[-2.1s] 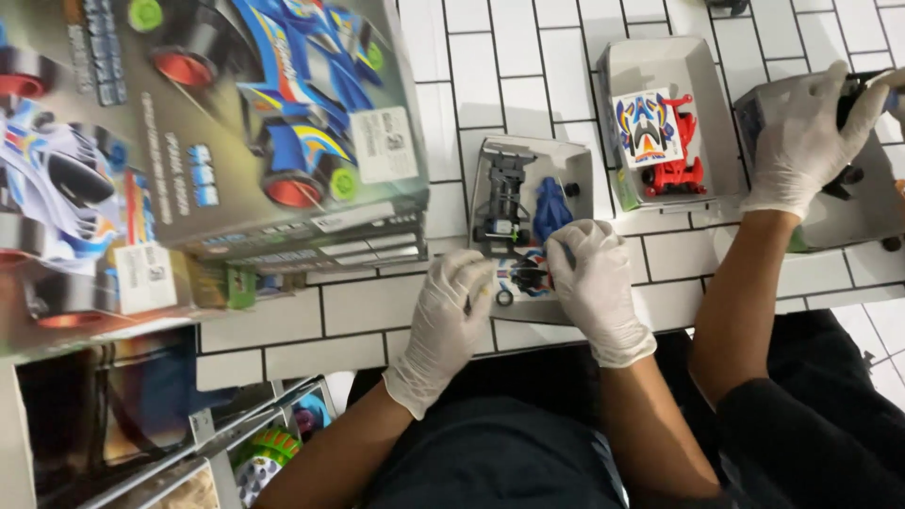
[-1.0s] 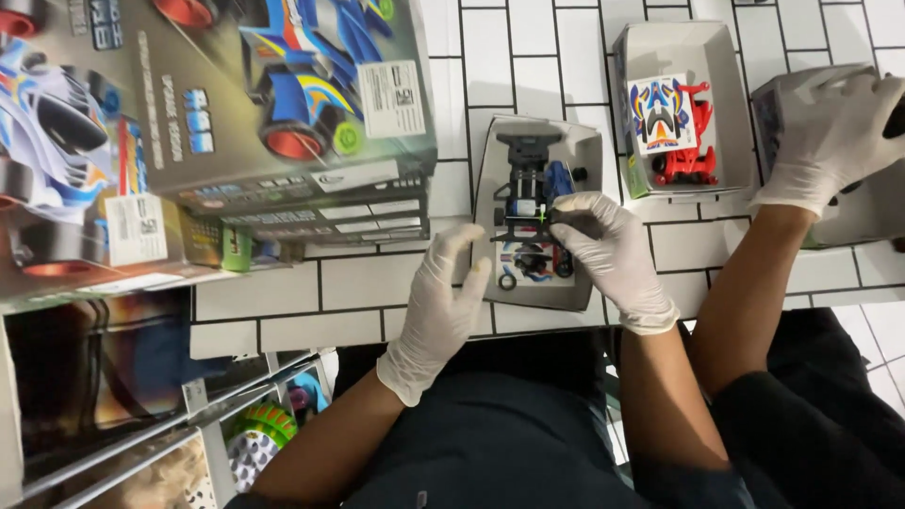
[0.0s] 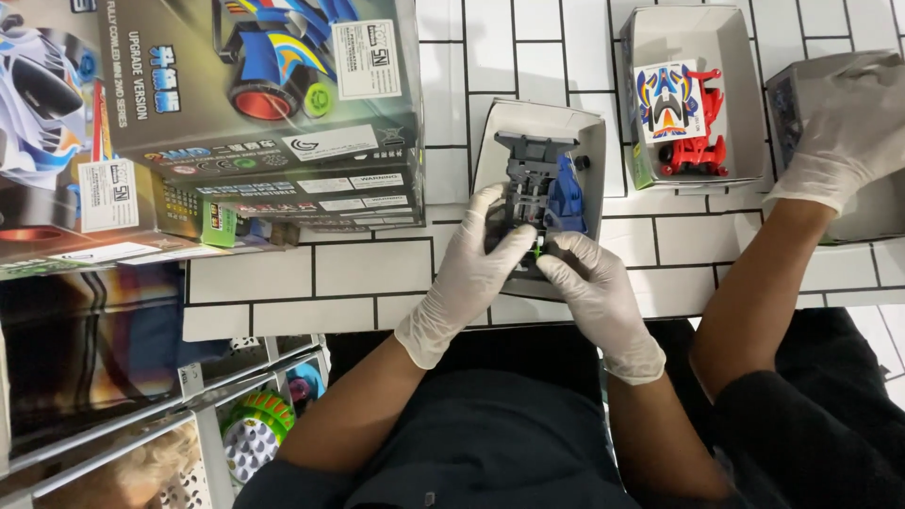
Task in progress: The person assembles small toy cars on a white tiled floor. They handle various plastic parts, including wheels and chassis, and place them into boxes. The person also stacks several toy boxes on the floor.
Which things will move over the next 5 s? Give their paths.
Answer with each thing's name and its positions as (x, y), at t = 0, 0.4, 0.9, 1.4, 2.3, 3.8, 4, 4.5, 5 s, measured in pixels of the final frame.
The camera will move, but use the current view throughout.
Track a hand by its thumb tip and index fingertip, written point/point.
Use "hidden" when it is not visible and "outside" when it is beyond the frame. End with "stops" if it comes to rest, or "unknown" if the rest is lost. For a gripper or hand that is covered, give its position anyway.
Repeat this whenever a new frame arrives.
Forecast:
black toy car chassis: (529, 198) (538, 212) (510, 170) (521, 159) (507, 152) stops
small black wheel: (553, 246) (561, 262) (650, 270) (614, 252) (560, 249) hidden hidden (558, 247) (565, 244)
black wheel with metal axle: (495, 223) hidden hidden hidden (478, 169) stops
left hand: (533, 230)/(517, 190) (546, 234)/(526, 194) (538, 218)/(511, 179) (535, 199)/(510, 144) (572, 226)/(576, 232) (554, 214)/(572, 221) (567, 213)/(580, 220) (558, 230)/(562, 235) (536, 221)/(544, 222)
right hand: (537, 258)/(537, 243) (552, 255)/(539, 258) (609, 252)/(606, 259) (599, 257)/(601, 228) (548, 258)/(559, 234) (548, 228)/(553, 218) (538, 242)/(553, 219) (552, 249)/(558, 228) (557, 255)/(565, 230)

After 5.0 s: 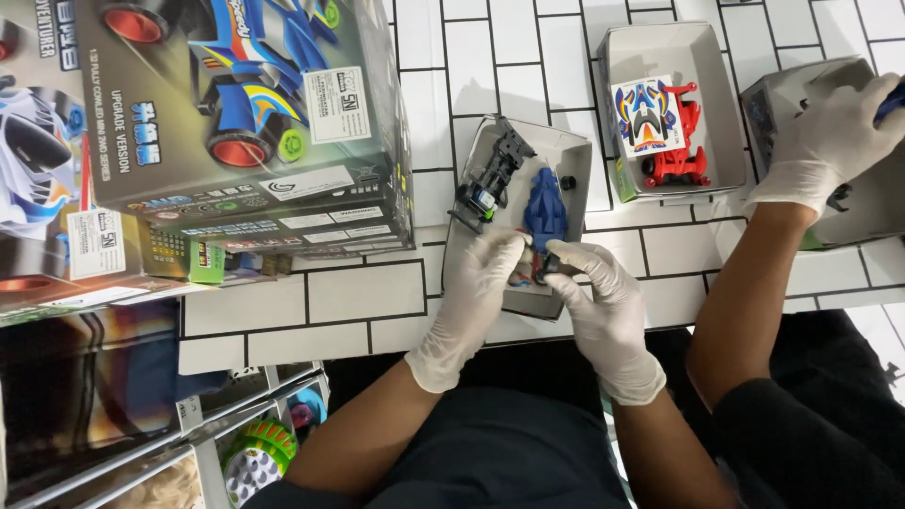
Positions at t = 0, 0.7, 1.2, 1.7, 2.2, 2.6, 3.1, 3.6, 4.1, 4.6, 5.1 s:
black toy car chassis: (493, 175) (493, 175) (492, 168) (507, 161) (503, 196) (507, 203) (513, 291) (501, 272) (511, 264) (526, 269) (511, 260)
black wheel with metal axle: (465, 192) (465, 192) hidden hidden hidden hidden hidden (537, 239) (550, 239) (564, 244) (561, 234)
left hand: (523, 241)/(532, 241) (492, 264)/(490, 251) (466, 263)/(465, 248) (455, 252)/(462, 234) (527, 194)/(528, 187) (533, 192)/(530, 205) (494, 209)/(522, 217) (529, 238)/(520, 216) (537, 226)/(533, 216) (546, 226)/(543, 219) (533, 218)/(539, 208)
right hand: (545, 273)/(552, 249) (546, 275)/(540, 255) (465, 225)/(469, 187) (483, 198)/(484, 172) (528, 252)/(512, 237) (543, 241)/(546, 220) (549, 262)/(547, 245) (528, 247)/(529, 231) (546, 238)/(545, 231) (570, 246)/(555, 238) (557, 233)/(551, 235)

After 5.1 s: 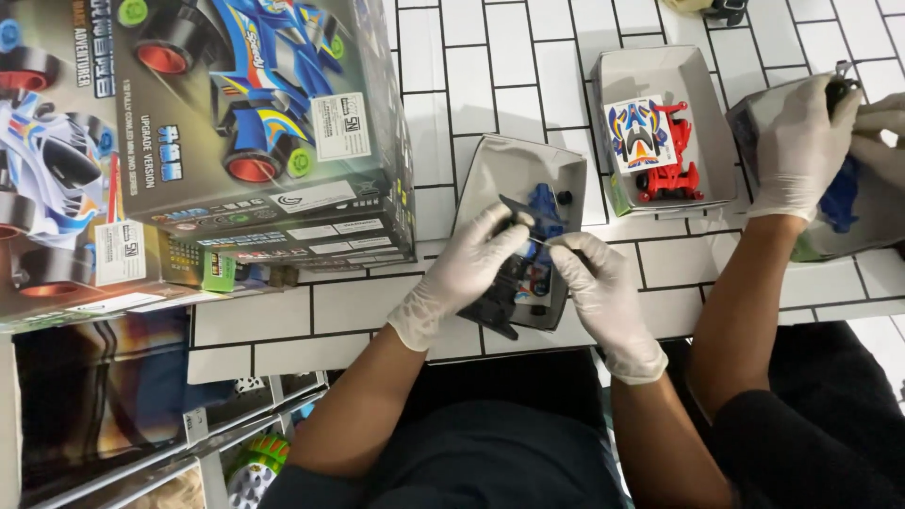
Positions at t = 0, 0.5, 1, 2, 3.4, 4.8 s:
black toy car chassis: (506, 271) (531, 284) (498, 245) (484, 247) stops
black wheel with metal axle: (556, 247) (572, 264) (643, 257) (591, 276) (583, 281) (578, 272)
left hand: (529, 232)/(535, 223) (551, 239)/(558, 234) (518, 203)/(527, 201) (477, 178)/(466, 181) (528, 258)/(515, 261) (495, 276)/(491, 252)
right hand: (552, 246)/(546, 248) (570, 266)/(571, 279) (653, 258)/(639, 270) (597, 276)/(583, 285) (589, 282)/(576, 290) (571, 266)/(568, 264)

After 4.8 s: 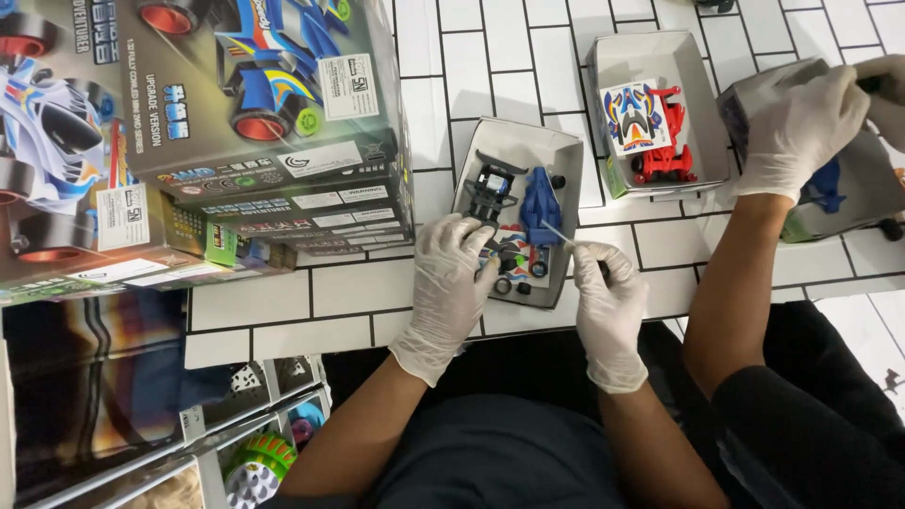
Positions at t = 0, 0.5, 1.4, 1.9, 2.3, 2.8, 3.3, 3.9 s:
black wheel with metal axle: (577, 249) (572, 250) (553, 263) stops
left hand: (494, 256)/(490, 231) (485, 257)/(493, 242) (549, 254)/(573, 262) (557, 245)/(580, 255) (544, 246)/(564, 252) stops
right hand: (570, 243)/(567, 241) (563, 256)/(581, 212) (542, 273)/(553, 262) (548, 266)/(558, 260) (547, 264)/(553, 256) (545, 263)/(547, 254) (544, 256)/(548, 252) (537, 267)/(555, 247)

